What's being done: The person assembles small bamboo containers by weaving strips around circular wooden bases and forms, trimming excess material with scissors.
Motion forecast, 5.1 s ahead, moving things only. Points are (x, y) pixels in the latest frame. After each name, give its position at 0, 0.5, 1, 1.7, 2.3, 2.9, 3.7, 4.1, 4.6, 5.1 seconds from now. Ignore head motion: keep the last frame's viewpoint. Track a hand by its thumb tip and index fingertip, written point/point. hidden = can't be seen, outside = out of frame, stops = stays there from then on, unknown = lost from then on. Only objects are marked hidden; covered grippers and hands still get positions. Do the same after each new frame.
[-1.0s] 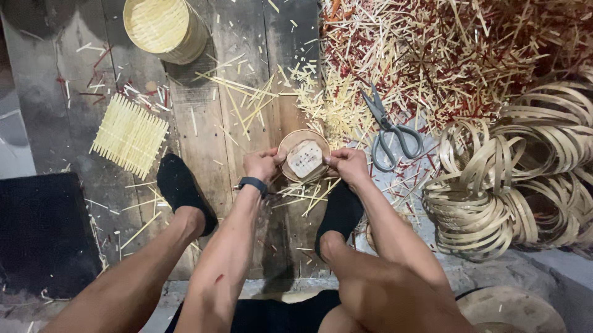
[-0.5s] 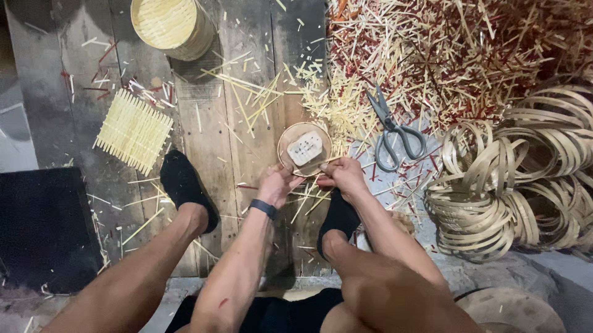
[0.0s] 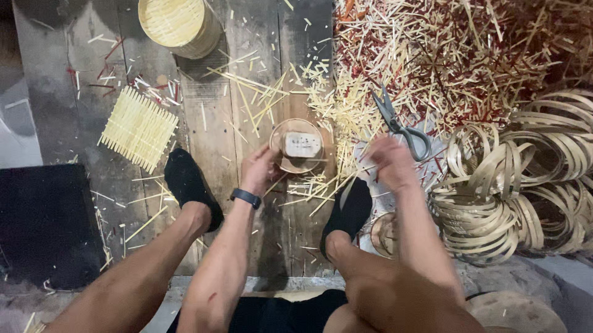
round wooden form with block handle: (298, 145) (320, 149) (322, 147) (349, 158) (344, 165) (344, 164) (380, 143) stops
shallow round woven bamboo tray: (296, 148) (311, 142) (313, 141) (284, 152) (284, 152) (290, 152) (315, 164) (318, 191) (314, 187) (311, 190)
thin loose bamboo strip: hidden hidden hidden (276, 158) (227, 132) (162, 96) stops
left hand: (276, 152)/(275, 144) (299, 142)/(299, 130) (307, 135)/(307, 128) (258, 151)/(254, 144) (260, 158)/(259, 152) (287, 136)/(284, 122) (302, 171)/(306, 156) (304, 160)/(312, 161) (299, 155)/(304, 163) (298, 152)/(302, 169)
right hand: (376, 142)/(375, 138) (310, 161)/(327, 137) (314, 159)/(326, 139) (355, 155)/(357, 147) (349, 161)/(355, 152) (346, 163)/(353, 153) (372, 142)/(386, 127) (329, 152)/(321, 162) (328, 150)/(316, 161) (334, 143)/(335, 141)

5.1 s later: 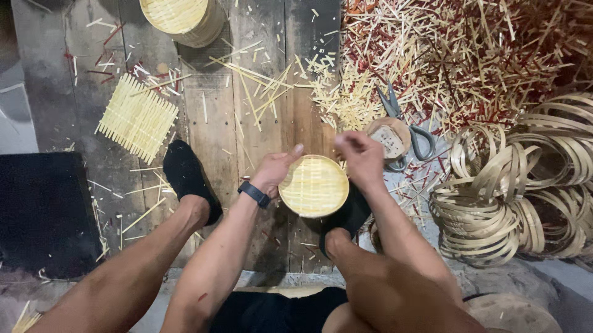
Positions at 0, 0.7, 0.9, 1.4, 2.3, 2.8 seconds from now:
round wooden form with block handle: (388, 140) (388, 140) (388, 140) (388, 140) (384, 133) (305, 129)
shallow round woven bamboo tray: (313, 186) (288, 135) (291, 128) outside stops
left hand: (301, 146)/(305, 164) (286, 152)/(285, 142) (281, 160)/(293, 144) (181, 32)/(188, 17) (217, 62)/(202, 33) (289, 122)/(289, 116)
right hand: (339, 139)/(339, 136) (336, 171)/(338, 162) (335, 170)/(337, 162) (339, 168)/(341, 160) (374, 146)/(405, 121) (329, 128)/(327, 124)

